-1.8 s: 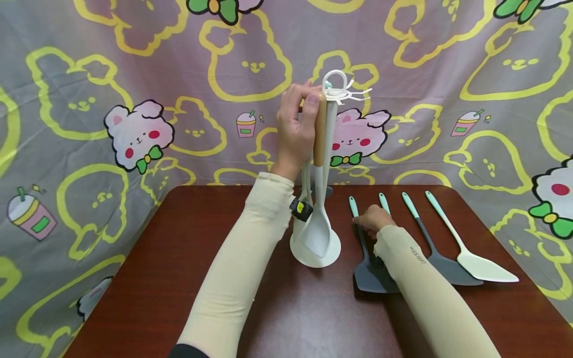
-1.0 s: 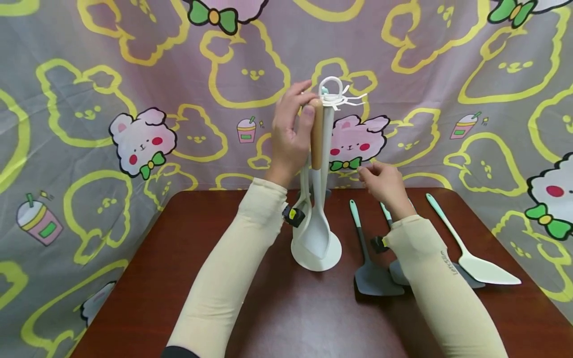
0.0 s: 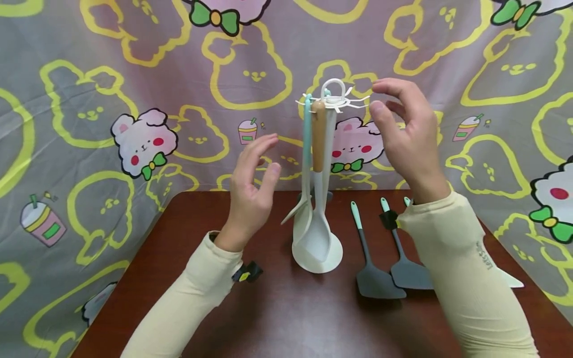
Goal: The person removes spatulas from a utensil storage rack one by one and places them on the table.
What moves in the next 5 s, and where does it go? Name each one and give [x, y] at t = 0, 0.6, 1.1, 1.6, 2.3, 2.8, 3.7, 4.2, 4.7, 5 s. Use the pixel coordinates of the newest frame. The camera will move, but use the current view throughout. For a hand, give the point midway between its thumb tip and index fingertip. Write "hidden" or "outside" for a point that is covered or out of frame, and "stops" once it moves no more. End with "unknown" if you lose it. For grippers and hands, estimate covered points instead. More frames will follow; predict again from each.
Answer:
left hand: [277, 151] [269, 191] [277, 200] [288, 203] [298, 201] [305, 199] [317, 179] [312, 182] stops
right hand: [373, 94] [341, 95] [348, 101] stops

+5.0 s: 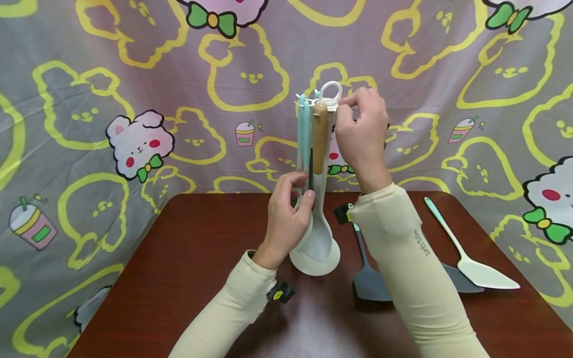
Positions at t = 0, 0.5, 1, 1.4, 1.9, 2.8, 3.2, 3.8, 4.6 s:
left hand: [309, 185] [313, 189] [316, 187] [316, 185] [323, 188] [327, 196] [321, 195] [319, 194] [315, 194]

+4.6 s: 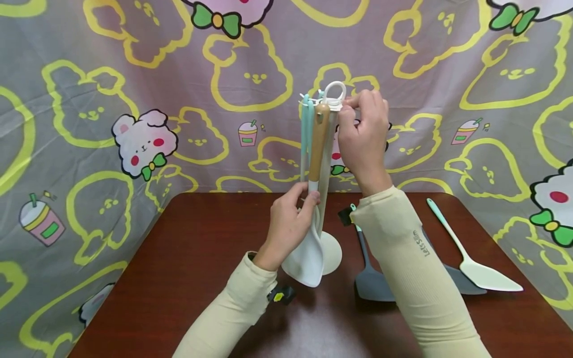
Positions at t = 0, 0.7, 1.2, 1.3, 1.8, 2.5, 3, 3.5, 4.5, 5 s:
white spatula with wooden handle: [312, 196] [311, 195] [310, 193] [310, 193] [305, 195] [289, 197] [268, 201] [246, 205] [195, 221] [182, 224]
left hand: [318, 193] [316, 193] [315, 191] [315, 190] [311, 194] [293, 198] [271, 202] [249, 203] [197, 212] [184, 216]

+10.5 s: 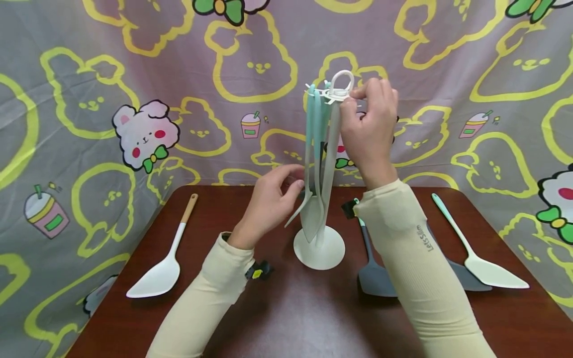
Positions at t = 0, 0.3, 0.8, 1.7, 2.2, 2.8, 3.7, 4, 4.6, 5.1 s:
pale spatula with teal handle: [317, 171] [317, 171] [317, 171] [316, 172] [313, 175] [308, 176] [305, 176] [303, 176] [299, 174] [295, 174]
left hand: [302, 177] [310, 172] [317, 165] [321, 170] [318, 172] [313, 175] [311, 172] [309, 172] [304, 169] [301, 170]

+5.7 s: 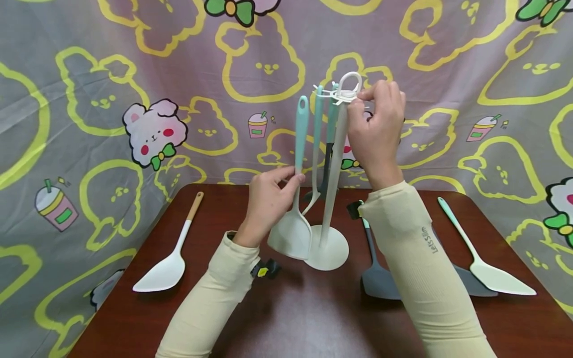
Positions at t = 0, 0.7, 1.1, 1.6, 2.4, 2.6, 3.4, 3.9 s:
pale spatula with teal handle: [297, 178] [262, 177] [245, 187] [228, 207] [219, 230] [218, 232] [217, 236] [217, 237]
left hand: [303, 175] [266, 172] [248, 179] [231, 198] [222, 219] [221, 222] [217, 228] [218, 233]

